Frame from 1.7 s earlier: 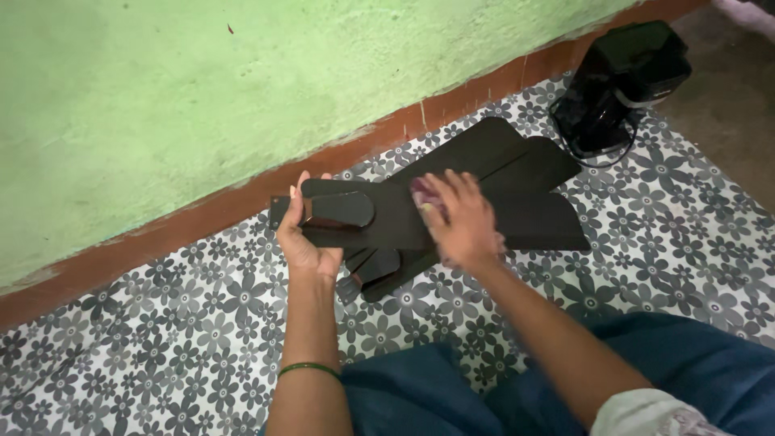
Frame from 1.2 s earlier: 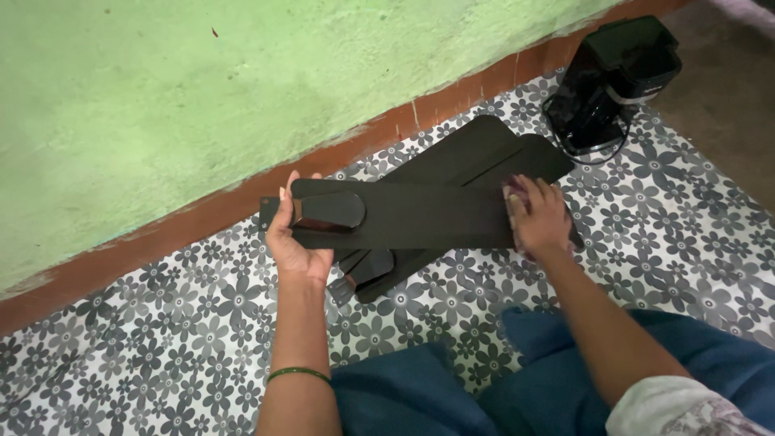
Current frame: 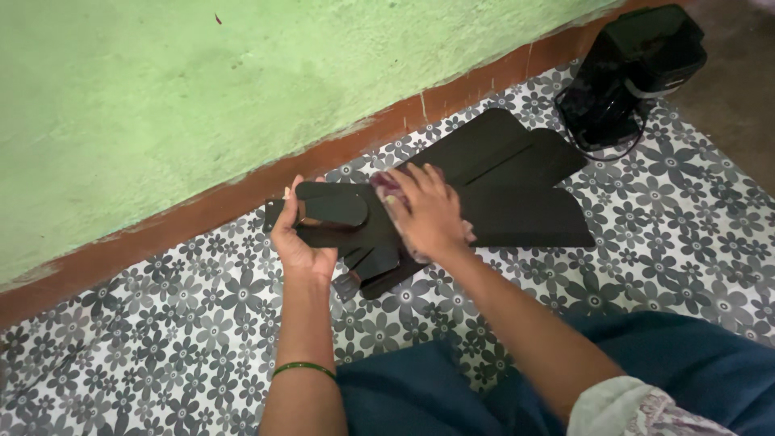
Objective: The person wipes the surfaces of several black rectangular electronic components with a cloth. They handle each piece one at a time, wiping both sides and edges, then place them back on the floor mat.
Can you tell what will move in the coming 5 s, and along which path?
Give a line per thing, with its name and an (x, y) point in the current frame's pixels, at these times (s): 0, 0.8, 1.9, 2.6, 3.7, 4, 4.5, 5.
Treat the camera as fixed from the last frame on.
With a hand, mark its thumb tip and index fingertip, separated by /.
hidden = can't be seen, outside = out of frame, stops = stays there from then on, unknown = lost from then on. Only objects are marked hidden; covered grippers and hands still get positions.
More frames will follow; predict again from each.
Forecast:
maroon checked cloth: (402, 203) (554, 200) (473, 203) (486, 204) (540, 200) (536, 201) (403, 197) (498, 196)
right hand: (391, 202)/(393, 170) (544, 191)/(554, 170) (468, 207)/(471, 177) (472, 199)/(488, 172) (530, 191)/(539, 171) (524, 193)/(536, 171) (386, 198)/(392, 164) (489, 187)/(492, 164)

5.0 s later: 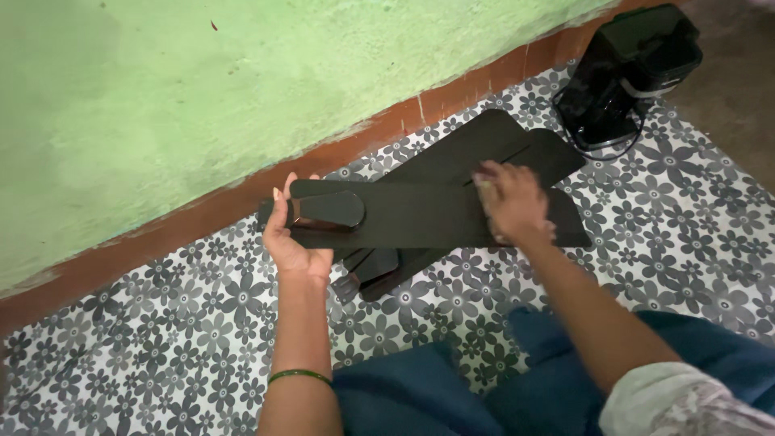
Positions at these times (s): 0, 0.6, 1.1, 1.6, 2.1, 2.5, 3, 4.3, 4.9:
black fan blade: (425, 216) (423, 216) (424, 217) (422, 219) (420, 218) (420, 218) (420, 217) (425, 212) (418, 172)
maroon checked cloth: (496, 196) (478, 198) (400, 203) (492, 206) (539, 202) (440, 204) (433, 203) (612, 241) (587, 215)
left hand: (272, 192)/(293, 173) (272, 192)/(293, 173) (270, 194)/(292, 177) (269, 197)/(292, 181) (269, 195)/(292, 178) (269, 195)/(293, 177) (269, 195)/(291, 179) (286, 188)/(326, 187) (243, 199)/(292, 179)
right hand: (487, 188)/(490, 165) (464, 194)/(472, 168) (380, 207)/(387, 173) (480, 197)/(489, 173) (528, 195)/(541, 173) (426, 208)/(434, 175) (421, 208)/(425, 177) (570, 224)/(582, 201) (529, 184)/(543, 184)

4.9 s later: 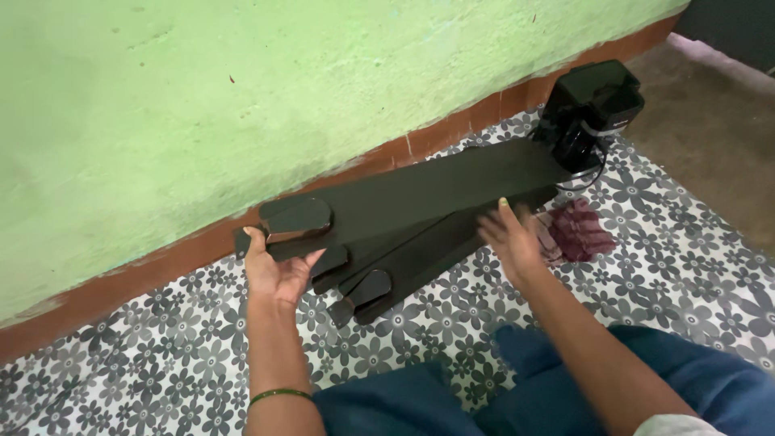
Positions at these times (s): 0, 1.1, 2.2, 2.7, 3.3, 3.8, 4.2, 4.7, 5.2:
black fan blade: (406, 199) (407, 180) stops
black fan blade: (387, 243) (387, 243) (404, 220) (400, 212) (409, 211) (411, 212) (409, 211) (413, 216) (427, 245)
black fan blade: (444, 248) (444, 248) (444, 248) (444, 248) (444, 248) (444, 248) (444, 248) (444, 248) (446, 276)
left hand: (244, 226)/(290, 207) (317, 231)/(312, 220) (332, 233)/(326, 227) (332, 234)/(340, 234) (348, 232)/(352, 233) (370, 243)/(353, 245) (376, 247)/(358, 232) (383, 251)/(354, 234) (392, 263)/(363, 250)
right hand: (506, 206)/(520, 207) (440, 174)/(442, 169) (398, 217)/(403, 187) (403, 233)/(402, 188) (407, 236)/(409, 195) (414, 243)/(418, 203) (421, 243)/(416, 205) (432, 229)/(439, 193) (450, 256)/(456, 213)

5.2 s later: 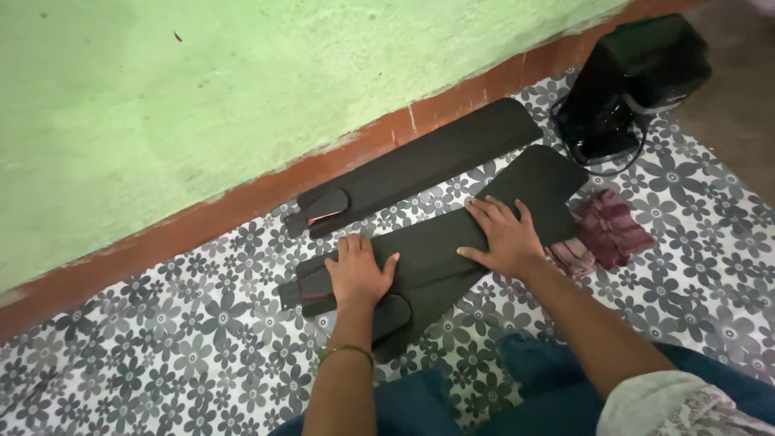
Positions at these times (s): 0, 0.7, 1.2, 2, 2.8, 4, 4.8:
black fan blade: (430, 252) (438, 250) (440, 248) (436, 236) (450, 252) (449, 252) (443, 257)
black fan blade: (453, 286) (452, 288) (471, 294) stops
left hand: (395, 258)/(364, 242) (430, 286)/(391, 227) (428, 288)/(395, 225) (445, 275)/(394, 221) (443, 290)/(405, 226) (320, 236)/(273, 241) (320, 258)/(291, 272)
right hand: (461, 253)/(471, 204) (513, 180)/(549, 146) (521, 173)/(565, 146) (504, 172)/(515, 157) (527, 198)/(538, 185) (436, 246)/(441, 203) (436, 280)/(438, 227)

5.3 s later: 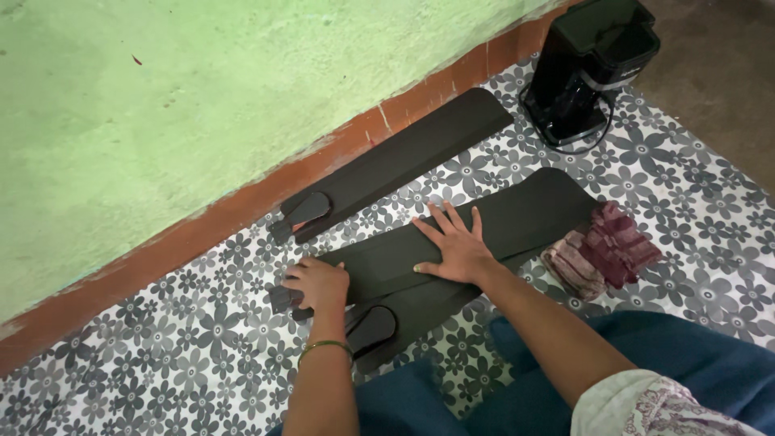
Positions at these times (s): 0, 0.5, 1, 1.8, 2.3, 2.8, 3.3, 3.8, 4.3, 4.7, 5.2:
black fan blade: (424, 249) (421, 247) (418, 248) (401, 238) (405, 232) (401, 235) (411, 234) stops
maroon checked cloth: (601, 251) (601, 251) (601, 251) (601, 251) (609, 246) (562, 211) (262, 272) (268, 252) (281, 254) (278, 260) (312, 246)
left hand: (342, 265)/(301, 262) (339, 265)/(299, 259) (262, 245)/(224, 283) (214, 245)/(219, 224) (157, 294)/(219, 211) (155, 284)/(220, 201) (205, 240)/(251, 191) (174, 255)/(253, 196) (159, 267)/(257, 197) stops
right hand: (418, 272)/(416, 220) (426, 290)/(414, 231) (430, 267)/(418, 245) (436, 271)/(421, 240) (575, 230)/(608, 202) (591, 179)/(606, 164) (269, 291)/(244, 237) (267, 256)/(248, 208) (263, 261)/(276, 197) (265, 272)/(270, 198) (304, 222)/(314, 177)

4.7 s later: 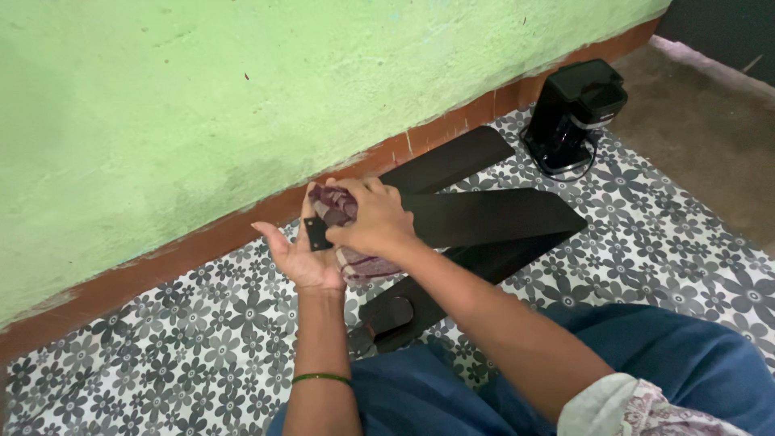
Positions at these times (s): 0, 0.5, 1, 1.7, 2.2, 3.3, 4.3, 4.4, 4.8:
black fan blade: (443, 220) (445, 219) (437, 220) (421, 221) stops
maroon checked cloth: (344, 230) (366, 225) (370, 237) (308, 228) (338, 231) (382, 236) (310, 240) (308, 235) (320, 237)
left hand: (252, 225)/(318, 184) (253, 227)/(316, 187) (228, 220)/(308, 172) (231, 224)/(288, 170) (235, 225)/(296, 169) (232, 228)/(285, 179) (238, 225)/(290, 174) stops
right hand: (332, 239)/(337, 183) (361, 205)/(367, 173) (364, 239)/(368, 188) (297, 220)/(294, 181) (334, 217)/(332, 184) (376, 248)/(379, 198) (315, 264)/(294, 228) (307, 252)/(290, 218) (330, 266)/(304, 232)

